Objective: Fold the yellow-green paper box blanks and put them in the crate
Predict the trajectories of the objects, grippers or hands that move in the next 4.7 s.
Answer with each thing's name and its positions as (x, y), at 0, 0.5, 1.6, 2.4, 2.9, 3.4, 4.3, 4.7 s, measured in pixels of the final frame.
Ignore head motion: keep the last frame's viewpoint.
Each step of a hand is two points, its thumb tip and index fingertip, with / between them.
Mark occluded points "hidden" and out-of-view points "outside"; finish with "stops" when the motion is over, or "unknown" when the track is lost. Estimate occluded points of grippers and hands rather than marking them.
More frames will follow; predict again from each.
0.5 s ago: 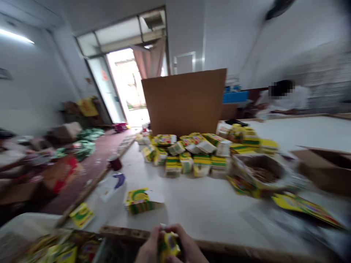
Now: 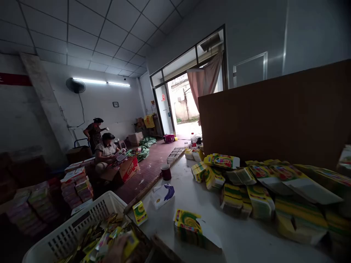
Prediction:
folded yellow-green paper box: (140, 213) (140, 213) (140, 213) (141, 213) (98, 252) hidden hidden hidden
yellow-green paper box: (192, 224) (192, 224) (192, 224) (192, 224) (192, 224) (188, 223) (188, 219) (176, 233)

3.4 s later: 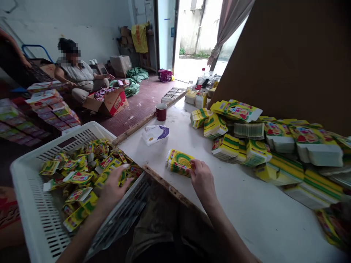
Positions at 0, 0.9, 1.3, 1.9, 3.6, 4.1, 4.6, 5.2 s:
yellow-green paper box: (182, 161) (183, 159) (173, 173) (161, 182) hidden hidden (117, 165) hidden
left hand: (130, 176)/(127, 166) (192, 227)/(193, 223) (173, 192)/(181, 183) (164, 179)/(175, 174) unknown
right hand: (191, 167)/(190, 163) (190, 166)/(193, 159) (182, 178)/(190, 170) (170, 196)/(174, 186) unknown

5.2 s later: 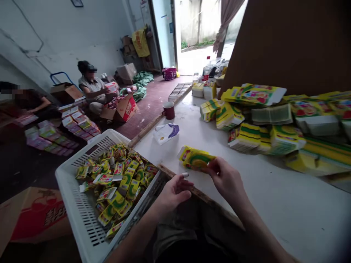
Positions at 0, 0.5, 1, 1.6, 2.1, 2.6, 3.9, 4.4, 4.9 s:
yellow-green paper box: (196, 159) (179, 181) (180, 179) (190, 180) (193, 194) (190, 183) (186, 178) (190, 185) (187, 180)
left hand: (194, 193)/(192, 177) (182, 179)/(190, 171) (177, 176)/(188, 171) (188, 183)/(185, 172) (203, 218)/(201, 188) (200, 196)/(189, 173) (193, 181)/(192, 178) (198, 191)/(198, 182) (195, 191)/(176, 166)
right hand: (206, 167)/(209, 169) (190, 186)/(197, 186) (187, 194)/(194, 187) (192, 190)/(191, 181) (198, 206)/(189, 201) (209, 189)/(199, 176) (198, 187)/(194, 179) (205, 180)/(205, 190) (205, 190)/(205, 176)

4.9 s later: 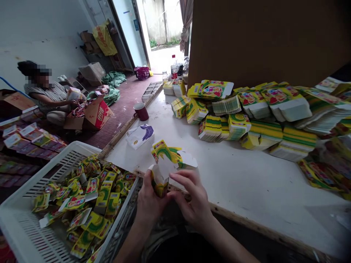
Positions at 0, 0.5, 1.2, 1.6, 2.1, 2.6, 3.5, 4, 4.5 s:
yellow-green paper box: (163, 180) (163, 181) (171, 187) (165, 191) (152, 191) hidden hidden hidden hidden
yellow-green paper box: (165, 153) (165, 153) (165, 153) (165, 153) (165, 153) (150, 182) (143, 188) (147, 177) (159, 192)
left hand: (170, 190)/(149, 170) (169, 188)/(152, 170) (175, 195)/(162, 175) (164, 200)/(159, 179) (150, 198)/(142, 180) (143, 190)/(151, 171) unknown
right hand: (174, 188)/(171, 175) (173, 189)/(168, 173) (178, 183)/(170, 170) (176, 196)/(168, 187) (164, 188)/(169, 158) (161, 179)/(153, 171) (155, 194)/(159, 194) (155, 194)/(157, 186) (174, 182)/(171, 185)

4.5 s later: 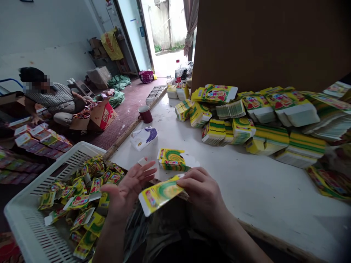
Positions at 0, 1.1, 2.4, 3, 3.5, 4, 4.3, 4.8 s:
yellow-green paper box: (163, 194) (172, 183) (135, 188) hidden hidden hidden hidden hidden
yellow-green paper box: (174, 159) (174, 159) (172, 157) (160, 179) (156, 186) (169, 176) (169, 179) (170, 183)
left hand: (122, 189)/(151, 165) (176, 194)/(167, 175) (143, 193)/(138, 182) (163, 185)/(171, 170) (151, 180)/(163, 173) (163, 176)/(161, 166) (161, 176)/(160, 171) (173, 212)/(167, 172)
right hand: (178, 184)/(175, 188) (179, 184)/(170, 171) (180, 164)/(180, 159) (174, 179)/(180, 181) (164, 194)/(172, 194) (170, 184)/(173, 180) (172, 183)/(178, 186) (176, 198)/(169, 194)

